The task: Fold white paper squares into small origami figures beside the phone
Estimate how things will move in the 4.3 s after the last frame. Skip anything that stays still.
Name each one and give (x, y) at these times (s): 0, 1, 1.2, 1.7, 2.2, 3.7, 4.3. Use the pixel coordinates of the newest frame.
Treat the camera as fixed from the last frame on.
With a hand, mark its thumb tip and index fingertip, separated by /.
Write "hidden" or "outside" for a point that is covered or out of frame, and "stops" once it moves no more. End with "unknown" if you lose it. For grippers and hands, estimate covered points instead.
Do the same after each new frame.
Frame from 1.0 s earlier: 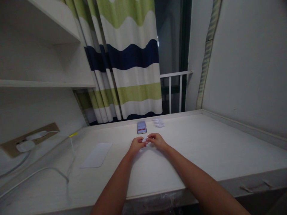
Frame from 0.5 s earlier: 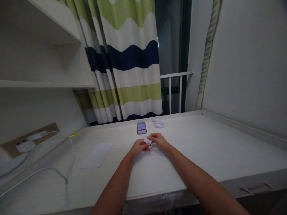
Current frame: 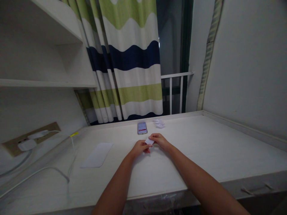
white origami paper boat: (149, 142) (147, 144) (147, 142) (145, 136) stops
left hand: (152, 146)/(150, 149) (148, 142)/(146, 140) (147, 140)/(143, 139) (140, 134)/(140, 134) (145, 137)/(140, 136) (146, 139)/(142, 137) (148, 140)/(145, 137)
right hand: (149, 138)/(150, 141) (147, 141)/(148, 142) (147, 139)/(148, 140) (151, 132)/(152, 134) (151, 132)/(152, 133) (147, 140)/(147, 137) (148, 139)/(147, 137)

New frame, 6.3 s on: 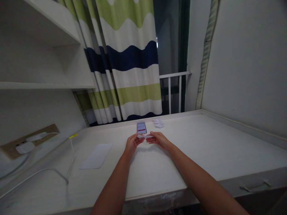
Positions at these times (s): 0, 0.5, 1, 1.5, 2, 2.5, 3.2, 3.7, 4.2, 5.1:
white origami paper boat: (144, 136) (146, 141) (147, 143) (147, 142) (147, 142) (147, 141) (146, 140) (146, 141) (144, 137) (161, 129)
left hand: (139, 133)/(141, 135) (145, 137)/(144, 134) (147, 139)/(146, 135) (147, 139)/(146, 136) (147, 141)/(147, 136) (147, 141)/(147, 136) (147, 141)/(147, 136) (147, 142)/(147, 136) (144, 138)/(143, 135) (157, 130)/(158, 131)
right hand: (149, 133)/(147, 137) (146, 140)/(147, 140) (146, 140)/(148, 140) (147, 141)/(148, 140) (147, 139)/(148, 140) (147, 139)/(148, 140) (148, 138)/(148, 139) (148, 137)/(149, 138) (148, 138)/(149, 136) (167, 128)/(165, 128)

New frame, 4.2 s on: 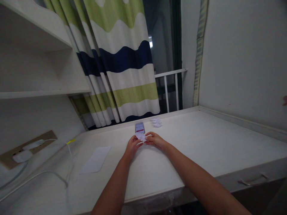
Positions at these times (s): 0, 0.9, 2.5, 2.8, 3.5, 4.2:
white origami paper boat: (141, 137) (158, 129) stops
left hand: (141, 139)/(140, 136) (155, 130)/(155, 131) (155, 131)/(154, 127) (155, 131)/(154, 127) (155, 131)/(154, 126) (155, 131)/(156, 130)
right hand: (145, 139)/(147, 136) (164, 127)/(163, 127) (164, 128)/(163, 126) (165, 128)/(164, 126) (165, 128)/(164, 126) (166, 128)/(166, 127)

